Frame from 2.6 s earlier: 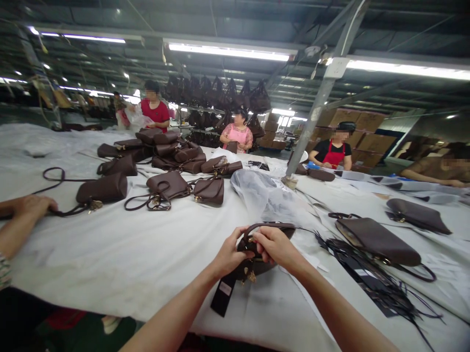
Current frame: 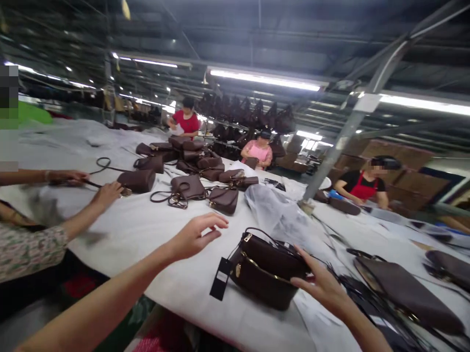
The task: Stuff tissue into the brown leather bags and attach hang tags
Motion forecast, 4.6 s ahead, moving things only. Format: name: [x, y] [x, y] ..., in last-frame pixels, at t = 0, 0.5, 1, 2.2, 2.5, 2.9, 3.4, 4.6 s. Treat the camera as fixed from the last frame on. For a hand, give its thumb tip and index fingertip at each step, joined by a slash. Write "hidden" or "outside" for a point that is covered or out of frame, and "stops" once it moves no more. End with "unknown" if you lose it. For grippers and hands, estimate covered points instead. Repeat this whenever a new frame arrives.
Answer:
black hang tag: [221, 279] [221, 279] [221, 279] [227, 288] [227, 287] [228, 288] [228, 288] [227, 296]
left hand: [219, 233]/[228, 232] [249, 235]/[255, 234] [247, 236]/[250, 233] [260, 239]/[257, 240] [256, 242]/[255, 242] [255, 243]/[255, 243] [253, 243]/[254, 244] [264, 254]/[272, 246]
right hand: [295, 275]/[294, 246] [255, 254]/[256, 243] [251, 236]/[254, 244] [283, 250]/[285, 258] [285, 250]/[285, 257] [283, 249]/[283, 255] [278, 256]/[261, 247] [280, 247]/[285, 251]

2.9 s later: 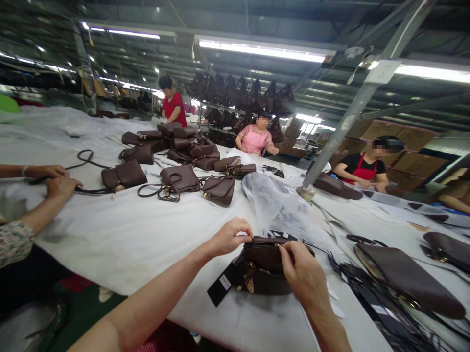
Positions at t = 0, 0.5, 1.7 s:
left hand: [251, 239]/[251, 240] [249, 239]/[250, 240] [262, 252]/[270, 242]
right hand: [283, 246]/[282, 252] [277, 253]/[258, 243] [280, 243]/[284, 247]

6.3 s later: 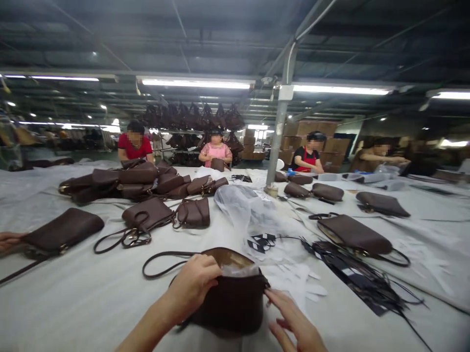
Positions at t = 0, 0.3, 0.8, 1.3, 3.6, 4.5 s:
brown leather bag: [226, 293] [231, 295] [223, 292] [254, 297] [221, 274] [225, 265]
left hand: [212, 279]/[217, 283] [207, 283]/[225, 270] [196, 272]/[209, 262] [231, 295]/[243, 270] outside [200, 295]/[204, 276]
right hand: [275, 318]/[266, 290] [274, 295]/[271, 266] [249, 281]/[238, 269] [252, 247]/[246, 256] outside/[220, 313] [227, 225]/[226, 228]

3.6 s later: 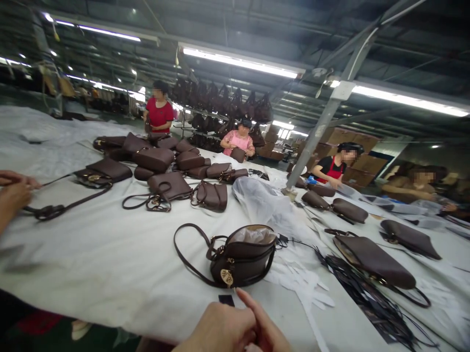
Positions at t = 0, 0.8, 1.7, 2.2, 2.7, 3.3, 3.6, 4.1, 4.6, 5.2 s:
brown leather bag: [246, 257] [244, 250] [240, 248] [238, 248] [235, 250] [237, 251] [237, 250] [239, 249] [243, 247] [242, 245]
black hang tag: [227, 301] hidden hidden hidden hidden hidden hidden hidden [220, 236] [220, 217]
left hand: [251, 346]/[251, 351] [218, 270]/[221, 254] [219, 239]/[223, 235] [217, 237]/[217, 239] [205, 231]/[206, 232] [211, 227]/[209, 231] [210, 229]/[208, 235] [208, 232]/[206, 234] [207, 232]/[208, 233] [214, 228]/[213, 223]
right hand: [255, 344]/[238, 290] [261, 214]/[257, 216] [222, 226]/[223, 232] [221, 228]/[215, 226] [209, 231]/[211, 238] [214, 229]/[217, 236] [215, 227]/[218, 235] [225, 230]/[222, 236] [232, 230]/[227, 233] [222, 209]/[225, 208]

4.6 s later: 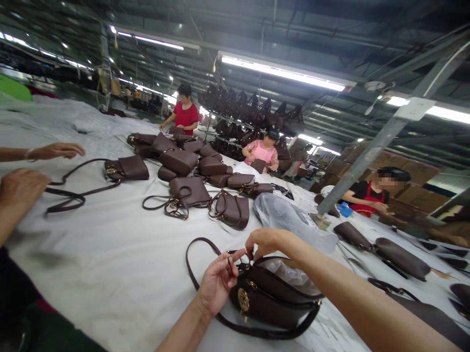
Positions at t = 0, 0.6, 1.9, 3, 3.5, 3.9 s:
brown leather bag: [275, 293] [276, 294] [276, 294] [278, 299] [296, 310] outside
black hang tag: [243, 266] [250, 247] hidden [222, 320] [222, 320] [211, 301]
left hand: [230, 260]/[231, 261] [238, 256]/[237, 247] [223, 259]/[225, 257] [224, 269]/[232, 269] [205, 212]/[207, 212] [220, 241]/[230, 219]
right hand: [258, 261]/[251, 262] [252, 237]/[256, 236] [219, 260]/[218, 260] [261, 271]/[247, 251] [273, 272]/[264, 262] [213, 326]/[205, 298]

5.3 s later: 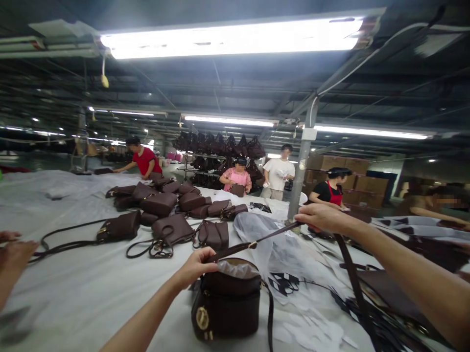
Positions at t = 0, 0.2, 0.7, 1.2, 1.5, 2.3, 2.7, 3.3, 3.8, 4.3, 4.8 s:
brown leather bag: [229, 301] [229, 293] [234, 290] [232, 299] [226, 295] [221, 294] [221, 296] [227, 302] stops
left hand: [217, 269]/[214, 265] [221, 262]/[222, 256] [245, 231]/[238, 237] [228, 245]/[223, 243] [201, 226]/[194, 234] [216, 225]/[216, 236] [220, 229]/[225, 234] [214, 223]/[221, 232] [233, 242]/[228, 238] [224, 234]/[220, 242] [222, 225]/[225, 234]
right hand: [291, 219]/[310, 227] [284, 218]/[299, 231] [281, 257]/[286, 266] [278, 238]/[279, 251] [319, 251]/[320, 266] [236, 247]/[247, 257] [227, 236]/[223, 233] [213, 251]/[225, 223] [243, 253]/[244, 258] [251, 241]/[251, 248] [241, 250]/[237, 254]

